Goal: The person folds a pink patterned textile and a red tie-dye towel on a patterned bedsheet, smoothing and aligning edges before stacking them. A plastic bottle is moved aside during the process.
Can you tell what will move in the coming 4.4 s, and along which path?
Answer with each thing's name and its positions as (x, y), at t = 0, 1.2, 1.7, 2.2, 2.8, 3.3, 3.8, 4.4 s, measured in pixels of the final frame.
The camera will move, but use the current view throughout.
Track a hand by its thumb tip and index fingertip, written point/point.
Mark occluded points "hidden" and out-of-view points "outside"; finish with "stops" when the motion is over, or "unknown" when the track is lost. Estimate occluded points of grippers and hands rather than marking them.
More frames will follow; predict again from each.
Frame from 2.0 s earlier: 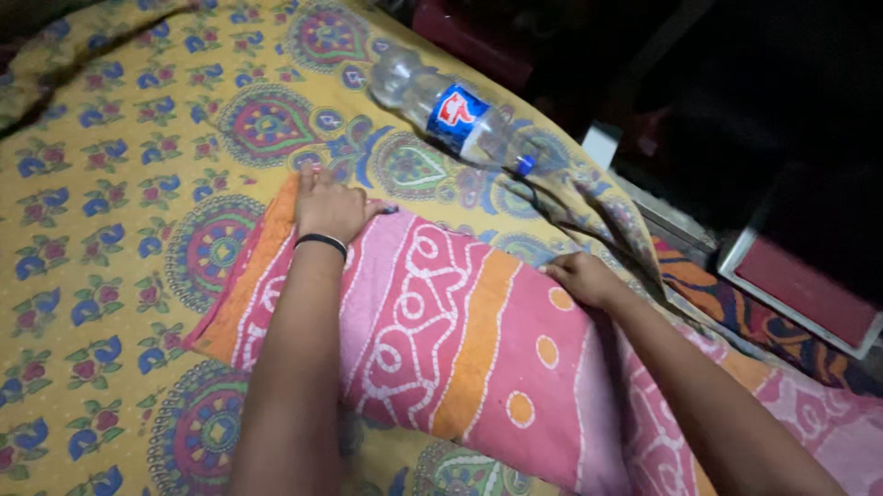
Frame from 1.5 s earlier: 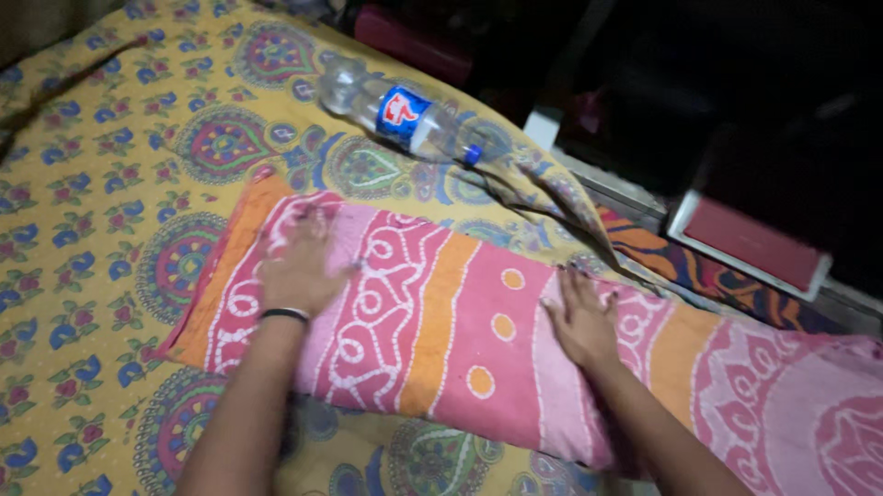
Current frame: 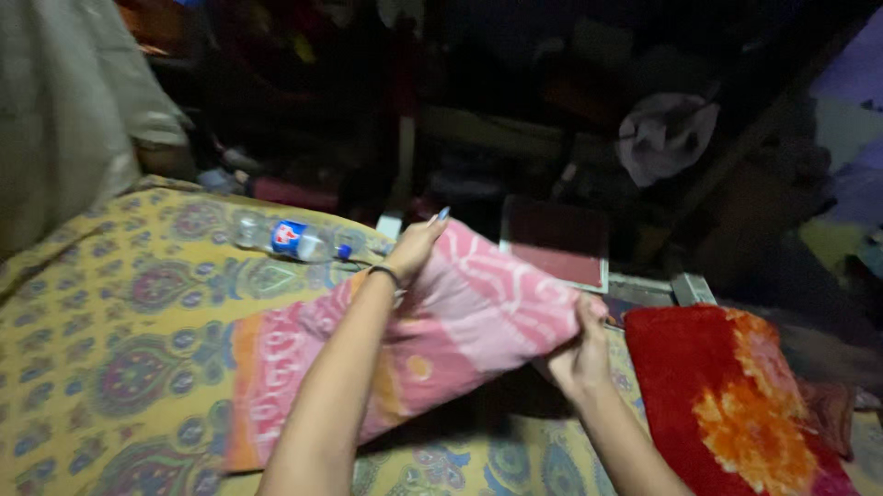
pink and orange patterned cloth: (428, 338) (614, 271) (509, 339) (416, 361) (412, 360) (408, 353) (393, 318) (386, 354)
left hand: (442, 219)/(450, 232) (693, 110)/(665, 120) (387, 314)/(392, 314) (276, 370)/(246, 395) (301, 361)/(303, 364) (386, 443)/(393, 367) (335, 301)/(344, 277) (315, 380)/(346, 350)
right hand: (572, 309)/(555, 294) (794, 142)/(809, 117) (488, 207)/(485, 183) (449, 397)/(459, 368) (496, 407)/(493, 420) (527, 374)/(518, 378) (488, 272)/(479, 268) (488, 405)/(502, 405)

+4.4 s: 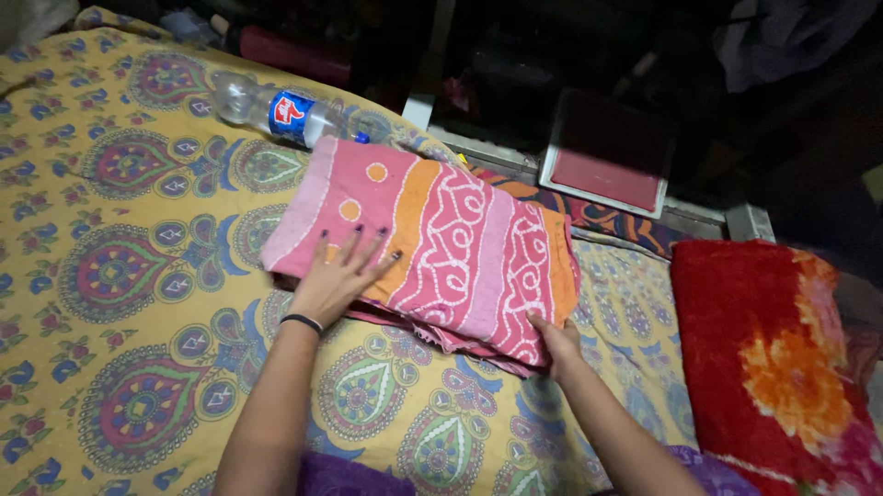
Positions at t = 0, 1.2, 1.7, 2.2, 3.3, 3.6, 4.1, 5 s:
pink and orange patterned cloth: (430, 255) (522, 283) (518, 294) (525, 301) (510, 317) (510, 312) (514, 314) (503, 318)
left hand: (357, 278)/(393, 250) (429, 336)/(461, 307) (421, 335)/(458, 296) (363, 335)/(389, 298) (464, 301)/(455, 256) (403, 275)/(367, 246) (442, 215)/(432, 195) (396, 314)/(395, 276)
right hand: (531, 314)/(543, 315) (653, 328)/(671, 317) (569, 357)/(572, 308) (601, 379)/(573, 350) (565, 310)/(599, 280) (639, 284)/(654, 279) (591, 241)/(598, 253) (595, 326)/(627, 303)

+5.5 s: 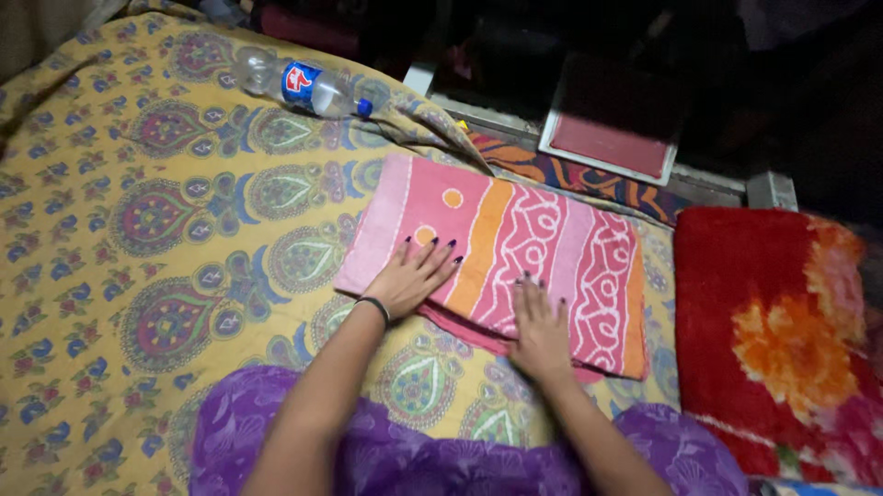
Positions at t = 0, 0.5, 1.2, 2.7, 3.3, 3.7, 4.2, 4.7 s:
pink and orange patterned cloth: (499, 265) (511, 265) (513, 271) (526, 280) (525, 271) (512, 268) (511, 266) (517, 256)
left hand: (429, 295)/(455, 263) (389, 290)/(420, 267) (444, 352)/(452, 262) (479, 196)/(456, 184) (456, 166)/(444, 142) (469, 254)/(457, 210) (411, 244)/(381, 228) (417, 230)/(424, 230)
right hand: (519, 339)/(524, 283) (576, 355)/(566, 312) (529, 376)/(564, 308) (573, 221)/(598, 219) (608, 218)/(634, 203) (577, 266)/(623, 244) (529, 284)/(575, 255) (473, 270)/(510, 237)

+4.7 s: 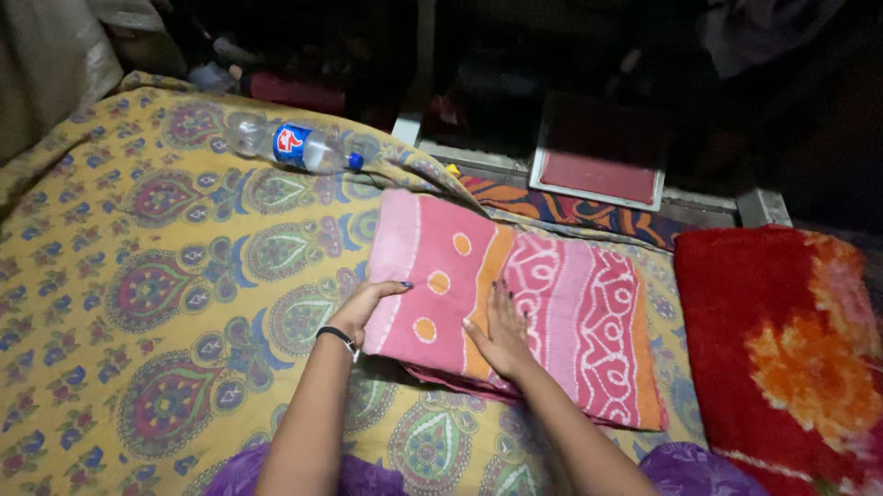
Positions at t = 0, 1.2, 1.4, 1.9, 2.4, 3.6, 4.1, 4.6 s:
pink and orange patterned cloth: (510, 303) (568, 301) (564, 304) (589, 303) (582, 288) (519, 325) (528, 331) (529, 316)
left hand: (406, 287)/(413, 285) (388, 298)/(386, 293) (425, 272)/(456, 273) (485, 251)/(500, 258) (499, 274)/(497, 247) (460, 355)/(451, 367) (472, 321)/(460, 311) (454, 276)/(444, 273)
right hand: (467, 321)/(501, 282) (605, 216)/(568, 203) (624, 221)/(597, 205) (737, 218)/(722, 181) (749, 262)/(679, 243) (580, 305)/(634, 272) (584, 279)/(578, 280) (593, 231)/(586, 224)

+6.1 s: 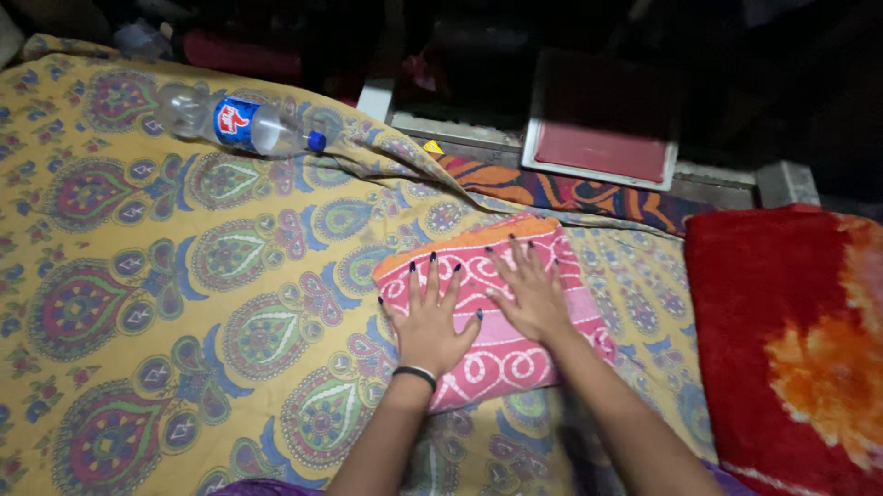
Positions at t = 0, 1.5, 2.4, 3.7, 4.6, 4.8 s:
pink and orange patterned cloth: (494, 314) (494, 314) (504, 308) (524, 320) (445, 283) (448, 285)
left hand: (479, 322)/(457, 273) (471, 311)/(453, 266) (435, 292)/(423, 290) (451, 336)/(460, 337) (383, 242)/(359, 236) (391, 233)/(340, 206)
right hand: (490, 292)/(496, 251) (484, 319)/(497, 274) (539, 329)/(545, 338) (606, 327)/(598, 331) (489, 339)/(515, 347) (488, 294)/(555, 279)

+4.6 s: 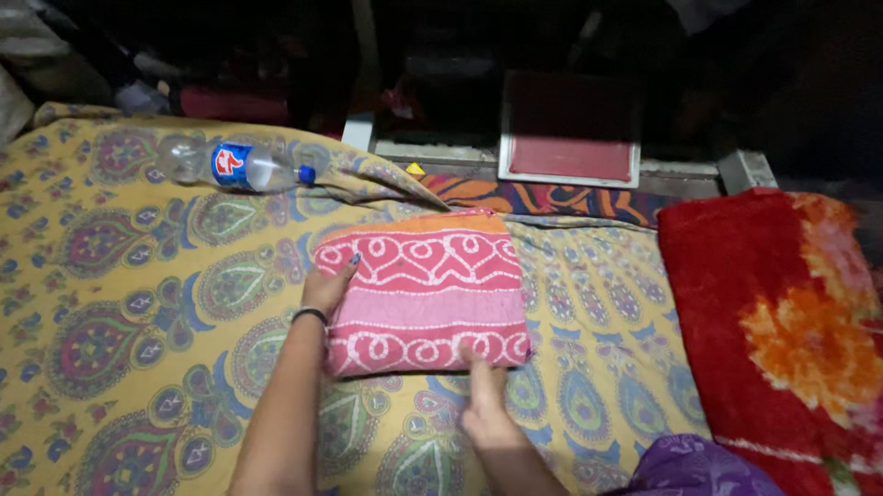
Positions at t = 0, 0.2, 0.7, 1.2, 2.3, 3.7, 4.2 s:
blue and cream striped towel: outside outside outside outside (710, 372) (418, 283) (499, 302)
left hand: (359, 259)/(338, 255) (364, 248)/(314, 226) (439, 300)/(411, 262) (871, 492)/(819, 428) (503, 297)/(520, 302) (523, 276)/(489, 231) outside
right hand: (466, 342)/(494, 349) (459, 298)/(520, 279) (495, 305)/(500, 280) outside (713, 343)/(683, 317) (656, 355)/(643, 350) outside

